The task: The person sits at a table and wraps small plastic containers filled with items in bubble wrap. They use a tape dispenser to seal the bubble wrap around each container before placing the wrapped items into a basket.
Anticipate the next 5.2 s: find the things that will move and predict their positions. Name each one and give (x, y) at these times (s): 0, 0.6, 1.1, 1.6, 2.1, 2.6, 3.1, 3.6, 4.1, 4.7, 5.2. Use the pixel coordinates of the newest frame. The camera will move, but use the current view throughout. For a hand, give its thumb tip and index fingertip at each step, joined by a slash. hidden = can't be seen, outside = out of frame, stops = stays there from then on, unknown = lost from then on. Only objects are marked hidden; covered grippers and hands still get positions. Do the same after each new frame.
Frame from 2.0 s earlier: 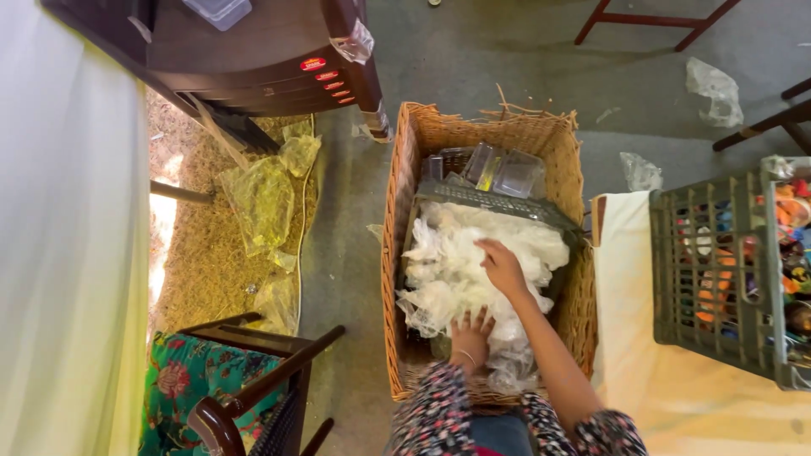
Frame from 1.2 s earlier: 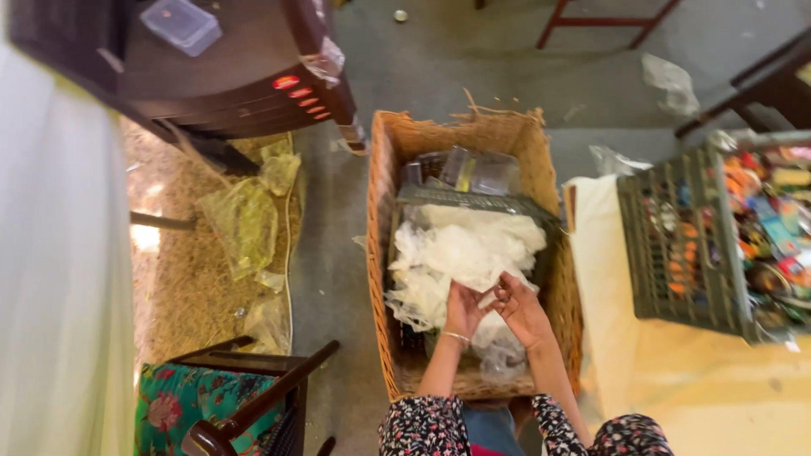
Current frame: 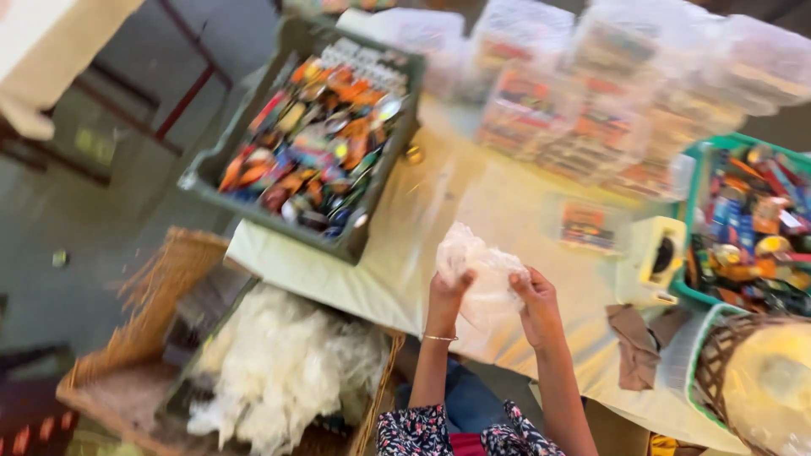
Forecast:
clear bubble wrap sheet: (482, 276) (578, 263) (607, 241) (582, 244) (542, 242) (543, 260) (453, 224) (454, 244) (456, 235) (475, 237) (469, 238)
left hand: (470, 270)/(468, 261) (562, 262)/(576, 222) (598, 229)/(584, 217) (535, 204)/(529, 210) (532, 242)/(528, 235) (530, 258)/(526, 252) (435, 242)/(432, 236) (481, 282)/(480, 259) (484, 264)/(479, 240) (497, 256)/(475, 234) (494, 262)/(478, 232)
right hand: (514, 277)/(509, 268) (590, 268)/(593, 268) (647, 229)/(646, 223) (647, 231)/(640, 230) (543, 252)/(559, 219) (563, 239)/(575, 231) (570, 230)/(580, 215) (469, 257)/(477, 224) (494, 241)/(493, 234) (514, 217)/(514, 215) (503, 232)/(508, 214)

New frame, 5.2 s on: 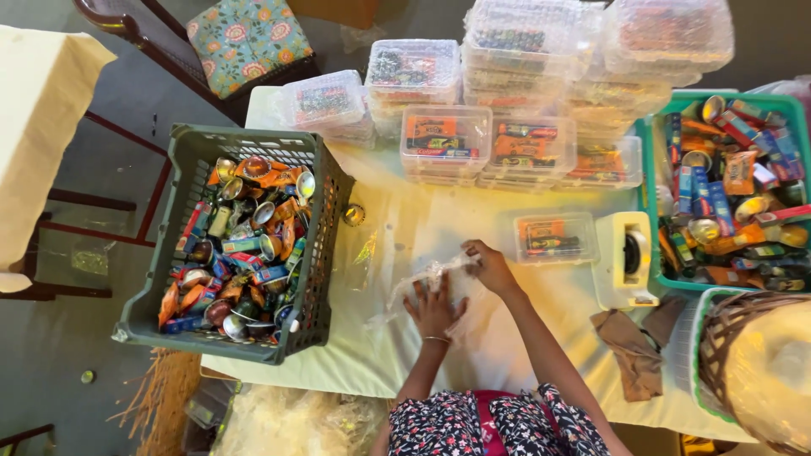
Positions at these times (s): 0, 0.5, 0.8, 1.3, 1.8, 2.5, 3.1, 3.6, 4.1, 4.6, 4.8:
clear bubble wrap sheet: (433, 281) (449, 295) (479, 279) (540, 281) (576, 327) (561, 362) (507, 317) (508, 303) (525, 316) (503, 281) (494, 272)
left hand: (468, 297)/(443, 270) (471, 308)/(453, 285) (484, 300)/(478, 268) (546, 311)/(566, 286) (571, 339)/(573, 312) (565, 369)/(584, 354) (562, 339)/(562, 342) (574, 360)/(575, 314) (510, 327)/(518, 303) (439, 247)/(434, 236) (418, 209)/(420, 215)
right hand: (465, 267)/(464, 247) (498, 304)/(493, 307) (546, 287)/(536, 278) (627, 294)/(613, 292) (593, 326)/(590, 317) (621, 365)/(617, 356) (605, 374)/(610, 336) (612, 283)/(606, 277) (572, 303)/(567, 298) (579, 281)/(573, 281) (580, 294)/(580, 281)

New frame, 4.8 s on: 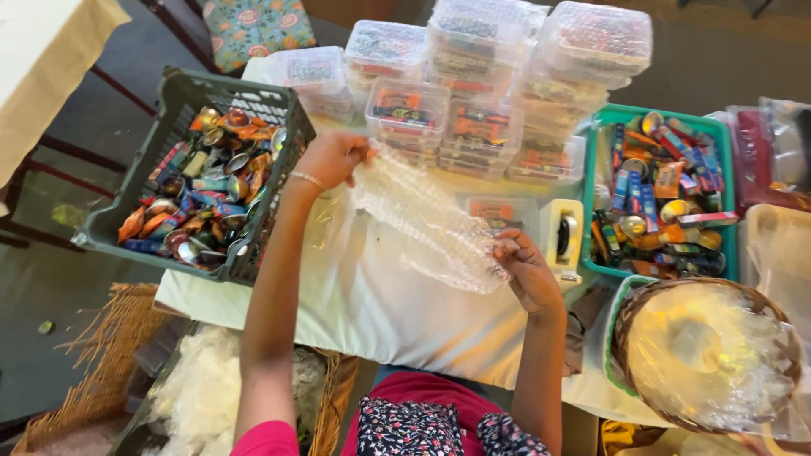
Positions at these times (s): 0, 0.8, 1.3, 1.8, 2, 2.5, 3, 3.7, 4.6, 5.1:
clear bubble wrap sheet: (424, 220) (394, 232) (394, 232) (398, 240) (410, 238) (417, 239) (416, 236) (416, 227) (415, 223) (411, 212)
small clear plastic container of packets: (501, 218) (501, 218) (483, 216) (416, 223) (411, 222) (425, 221) (425, 232) stops
left hand: (364, 152)/(367, 160) (421, 203)/(413, 189) (446, 261)/(429, 233) (458, 276)/(451, 262) (458, 278)/(453, 264) (452, 288)/(454, 273) (456, 296)/(463, 282) (396, 282)/(400, 265) (418, 250)/(418, 248) (421, 246)/(384, 200)
right hand: (498, 253)/(499, 240) (448, 264)/(443, 266) (493, 233)/(488, 191) (436, 249)/(431, 220) (423, 238)/(410, 222) (433, 235)/(417, 218) (439, 248)/(419, 228) (437, 290)/(435, 271) (449, 224)/(451, 217) (430, 203)/(430, 191)

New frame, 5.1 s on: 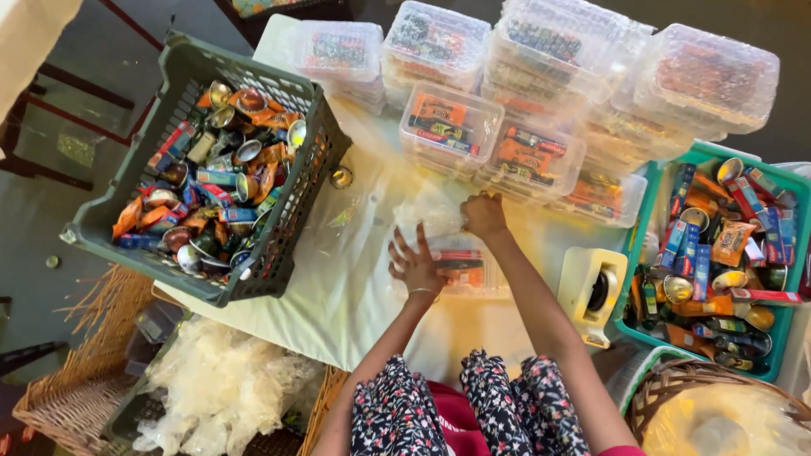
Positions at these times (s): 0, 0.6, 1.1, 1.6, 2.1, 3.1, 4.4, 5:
clear bubble wrap sheet: (444, 241) (456, 273) (461, 276) (457, 277) (445, 276) (457, 273) stops
left hand: (451, 280)/(415, 227) (456, 278)/(456, 244) (454, 284)/(454, 286) (455, 307)/(460, 291) (451, 305)/(457, 287) (450, 299)/(454, 290) stops
right hand: (465, 231)/(467, 216) (475, 280)/(470, 275) (478, 318)/(469, 301) (464, 339)/(463, 304) (485, 294)/(478, 285) (599, 353)/(597, 349) (565, 346)/(569, 341) (606, 337)/(607, 335)

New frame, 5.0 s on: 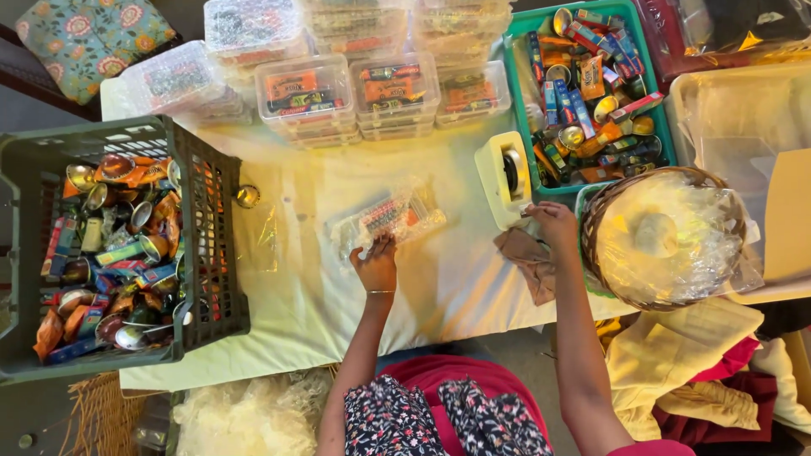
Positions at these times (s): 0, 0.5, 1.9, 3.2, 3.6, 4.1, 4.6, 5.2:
clear bubble wrap sheet: (385, 219) (387, 220) (386, 217) (392, 223) (373, 231) (373, 231) (376, 237) (401, 283)
small clear plastic container of packets: (388, 218) (389, 219) (390, 215) (395, 221) (375, 229) (375, 229) (380, 236) (399, 293)
left hand: (391, 247)/(391, 238) (391, 245)/(392, 238) (393, 243)/(393, 237) (398, 258)/(397, 238) (407, 272)/(397, 252) (385, 284)/(389, 274) (393, 294)/(397, 294) (400, 265)/(379, 251)
right hand: (530, 206)/(531, 206) (534, 217)/(534, 218) (603, 270)/(579, 263) (497, 281)/(517, 249) (434, 270)/(423, 248) (420, 264)/(387, 286) (378, 225)/(370, 208) (420, 268)/(436, 257)

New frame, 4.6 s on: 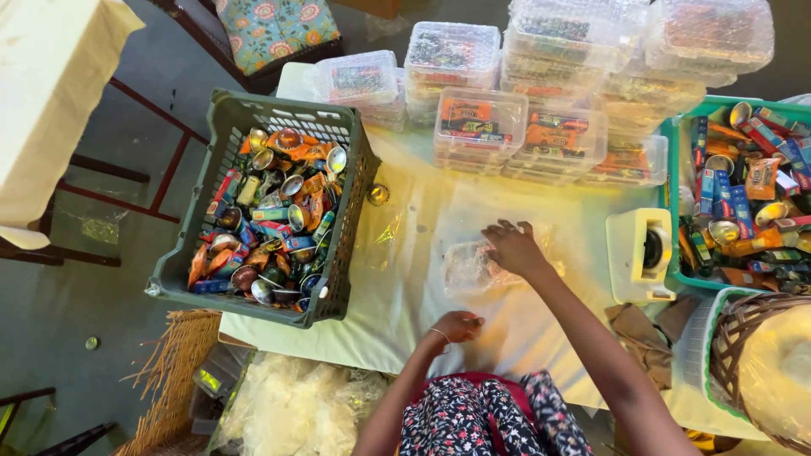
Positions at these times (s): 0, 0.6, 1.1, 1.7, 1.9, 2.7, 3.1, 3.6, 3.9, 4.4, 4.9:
clear bubble wrap sheet: (494, 263) (498, 314) (513, 293) (511, 273) (507, 274) (504, 274) (504, 277) (498, 284) (499, 284) (496, 287) (501, 278)
small clear plastic container of packets: (499, 263) (494, 323) (510, 305) (509, 282) (506, 282) (501, 285) (503, 288) (497, 295) (496, 296) (495, 294) (500, 285)
left hand: (476, 321)/(478, 322) (494, 296)/(472, 275) (497, 292)/(491, 262) (497, 279)/(489, 246) (493, 285)/(486, 241) (491, 262)/(490, 253) (493, 261)/(488, 263) (487, 257)/(485, 261) (490, 258)/(491, 250) (479, 270)/(493, 259) (482, 279)/(491, 270)
right hand: (490, 252)/(486, 233) (517, 305)/(530, 298) (538, 310)/(522, 270) (565, 283)/(577, 254) (524, 301)/(553, 241) (501, 266)/(521, 243) (519, 272)/(529, 263) (516, 282)/(512, 272) (506, 273)/(511, 248) (506, 267)/(499, 257) (547, 267)/(548, 261)

